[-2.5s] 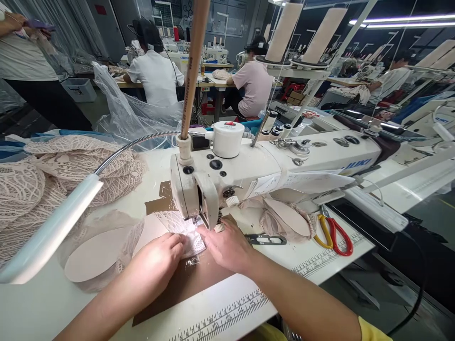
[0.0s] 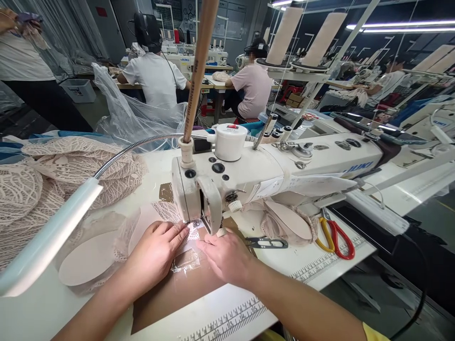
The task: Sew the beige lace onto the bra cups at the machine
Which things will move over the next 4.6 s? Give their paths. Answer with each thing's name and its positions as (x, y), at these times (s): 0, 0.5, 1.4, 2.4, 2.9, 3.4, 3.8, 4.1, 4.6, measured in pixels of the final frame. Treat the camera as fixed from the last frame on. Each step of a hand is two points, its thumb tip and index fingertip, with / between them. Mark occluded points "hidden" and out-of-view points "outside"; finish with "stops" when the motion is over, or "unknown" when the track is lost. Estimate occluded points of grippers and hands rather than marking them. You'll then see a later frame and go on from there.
beige lace bra cup: (156, 230) (156, 223) (156, 228) (166, 267) (166, 267) (166, 267) (165, 270) (163, 271) (187, 315)
black thread snips: (269, 243) (269, 243) (269, 243) (253, 242) (250, 241) (251, 240) (253, 246) (250, 252) (206, 254)
left hand: (176, 242)/(186, 239) (169, 234)/(178, 230) (156, 246)/(167, 249) unknown
right hand: (209, 251)/(202, 250) (206, 245)/(195, 238) (214, 252)/(205, 252) (269, 243)/(251, 239) (272, 246)/(248, 237) (272, 244)/(246, 235) (274, 252)/(248, 237) (261, 262)/(238, 247) (195, 273)/(199, 268)

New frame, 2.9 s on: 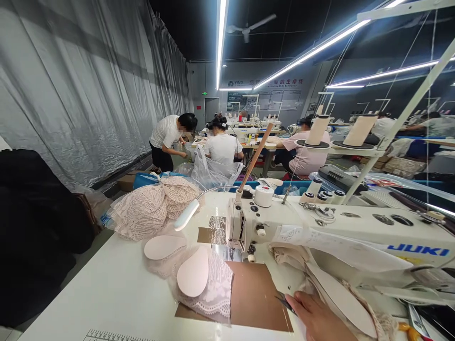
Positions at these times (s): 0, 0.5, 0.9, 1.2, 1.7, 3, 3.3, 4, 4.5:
beige lace bra cup: (203, 282) (203, 282) (202, 285) (201, 284) (213, 330) (213, 326) (214, 330) (214, 339) (218, 340)
black thread snips: (287, 304) (288, 303) (286, 299) (279, 296) (239, 277) (234, 277) (236, 281) (231, 282) (240, 282)
right hand: (315, 324)/(284, 297) (316, 320)/(283, 294) (309, 316)/(280, 287) (289, 311)/(268, 287) (228, 288)/(231, 286) (232, 278)/(229, 280) (233, 284)/(230, 281) (229, 281)/(229, 287) (234, 287)/(234, 290)

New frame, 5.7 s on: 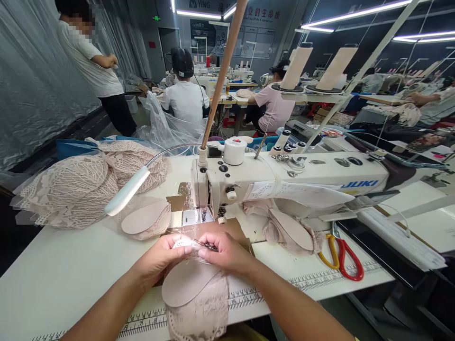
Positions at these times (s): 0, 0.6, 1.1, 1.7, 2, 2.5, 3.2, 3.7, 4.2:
beige lace bra cup: (196, 292) (197, 293) (198, 289) (226, 287) (225, 286) (221, 292) (223, 287) (222, 289) (223, 293)
beige lace bra cup: (144, 219) (144, 219) (144, 219) (162, 256) (156, 260) (158, 263) (161, 270) (160, 271) (163, 276)
black thread snips: (208, 246) (204, 247) (211, 242) (219, 242) (202, 238) (200, 243) (204, 233) (199, 242) (197, 247)
left hand: (193, 248)/(193, 251) (200, 251)/(186, 264) (175, 239)/(173, 237) (176, 230)/(166, 240) (174, 234)/(173, 240) (181, 243)/(179, 205) (191, 244)/(192, 252) (190, 248)/(174, 254) (187, 257)/(182, 260)
right hand: (200, 254)/(200, 252) (198, 254)/(197, 248) (200, 249)/(199, 236) (216, 245)/(209, 248) (195, 244)/(191, 242) (191, 248)/(197, 256) (200, 234)/(195, 232) (192, 249)/(191, 244) (189, 252)/(189, 242)

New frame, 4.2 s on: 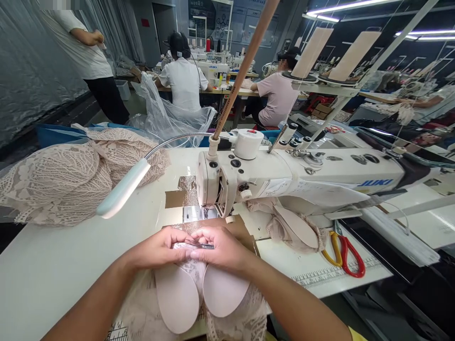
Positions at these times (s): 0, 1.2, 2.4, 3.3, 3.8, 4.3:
beige lace bra cup: (230, 296) (231, 294) (231, 296) (205, 288) (95, 149) (125, 151)
beige lace bra cup: (173, 294) (172, 277) (173, 283) (149, 301) outside (62, 185)
black thread snips: (201, 246) (203, 233) (203, 233) (217, 256) hidden hidden
left hand: (192, 258)/(186, 260) (189, 238)/(184, 249) (194, 242)/(186, 253) (144, 286)/(143, 283) outside (81, 180)/(61, 155)
right hand: (193, 252)/(192, 241) (199, 235)/(194, 233) (198, 237)/(198, 237) (212, 257)/(210, 268) (88, 172)/(56, 160) (144, 211)/(125, 204)

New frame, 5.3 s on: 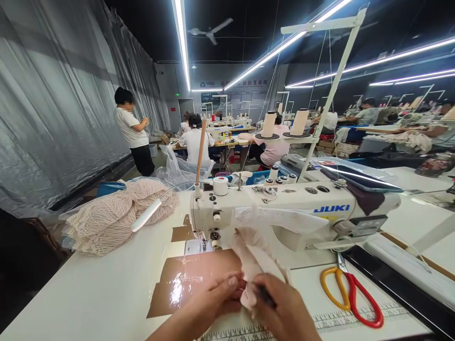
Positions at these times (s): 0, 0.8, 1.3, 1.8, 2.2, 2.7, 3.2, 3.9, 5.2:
black thread snips: (264, 296) (298, 264) (251, 263) (247, 247) hidden hidden hidden (257, 267) (257, 267)
beige lace bra cup: (257, 265) (251, 292) (211, 336) (141, 303) (143, 315) (154, 328) (159, 329) (88, 301) (88, 301)
beige lace piece: (270, 265) (286, 282) (280, 269) (283, 273) (273, 267) stops
left hand: (236, 279)/(245, 279) (249, 276)/(247, 283) outside (130, 281)/(135, 273) (126, 277)/(136, 264) (158, 312)/(168, 292) (160, 318)/(171, 299) (161, 286)/(163, 260) outside
right hand: (259, 293)/(252, 287) (285, 263)/(284, 257) (269, 289)/(250, 272) (253, 250)/(243, 238) (213, 278)/(202, 285) (166, 302)/(165, 318) (162, 297)/(167, 313) (236, 281)/(227, 270) unknown

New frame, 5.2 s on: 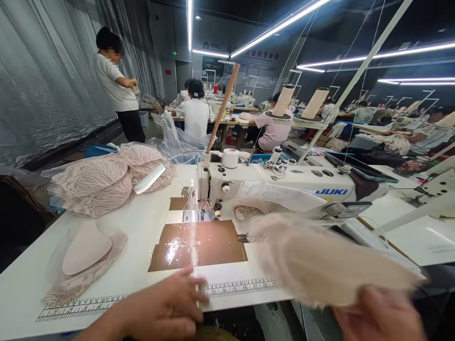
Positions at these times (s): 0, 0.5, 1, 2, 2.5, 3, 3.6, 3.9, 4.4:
beige lace bra cup: hidden (177, 327) (192, 313) (193, 277) (191, 253) (194, 264) (187, 288) (187, 289) (190, 288)
left hand: (197, 321)/(211, 310) outside/(193, 309) outside/(186, 304) (184, 259)/(178, 281) (177, 265)/(198, 259) unknown

